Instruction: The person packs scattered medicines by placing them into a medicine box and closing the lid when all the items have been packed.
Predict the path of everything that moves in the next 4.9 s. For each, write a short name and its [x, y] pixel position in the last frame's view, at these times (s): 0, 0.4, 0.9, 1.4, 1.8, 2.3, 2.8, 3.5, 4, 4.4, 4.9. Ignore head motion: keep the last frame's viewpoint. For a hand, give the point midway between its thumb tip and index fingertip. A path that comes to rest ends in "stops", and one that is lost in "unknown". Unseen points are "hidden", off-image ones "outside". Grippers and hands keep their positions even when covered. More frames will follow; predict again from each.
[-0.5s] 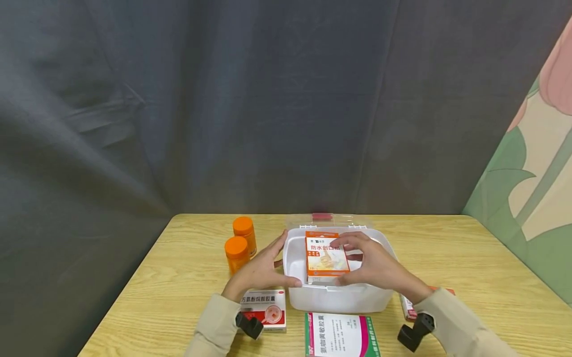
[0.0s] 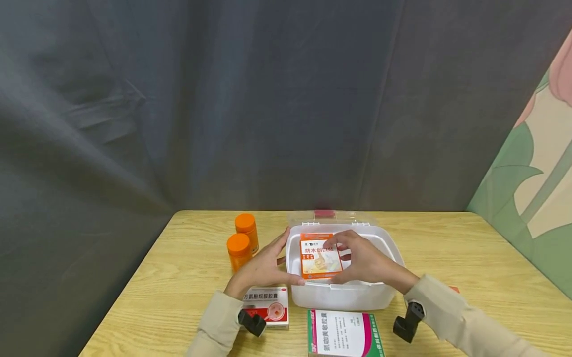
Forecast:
orange and white bandage box: [321, 256] [319, 256] [319, 258] [320, 263] [316, 266] [314, 267] [313, 271] stops
right hand: [333, 265] [332, 269] [332, 267] [332, 271] [330, 277] [328, 279] [317, 279] [317, 275] [325, 252] [339, 243] [358, 246]

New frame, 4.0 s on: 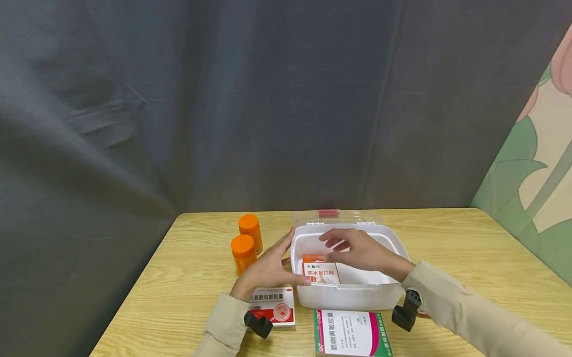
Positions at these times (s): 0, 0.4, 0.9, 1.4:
right hand: [329, 251] [344, 242] [363, 244] [397, 247]

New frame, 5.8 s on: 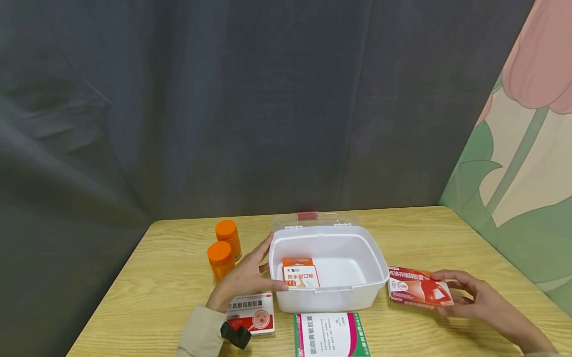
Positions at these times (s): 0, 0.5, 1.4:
red ibuprofen medicine box: [420, 288] [425, 278] [426, 259]
right hand: [443, 290] [452, 280] [453, 261]

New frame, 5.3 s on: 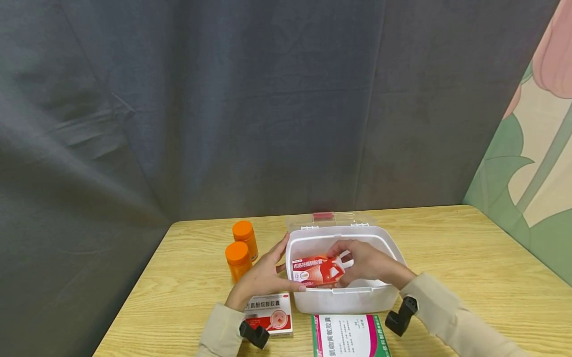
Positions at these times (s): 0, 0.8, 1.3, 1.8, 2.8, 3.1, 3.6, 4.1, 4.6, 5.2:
right hand: [339, 272] [339, 279] [339, 280] [346, 258] [396, 264] [404, 282] [401, 299] [392, 319] [388, 329] [377, 336]

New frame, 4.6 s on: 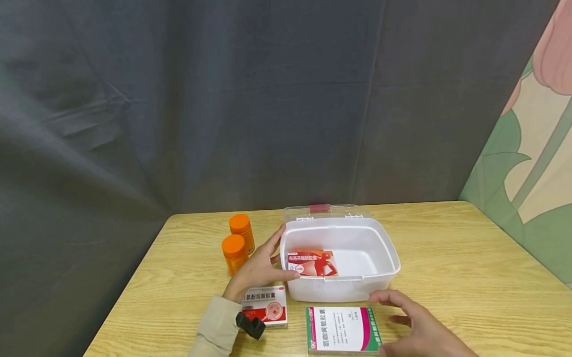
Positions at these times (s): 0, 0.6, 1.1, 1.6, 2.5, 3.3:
right hand: [381, 322] [370, 329] [372, 332] [372, 328] [373, 326] [376, 323]

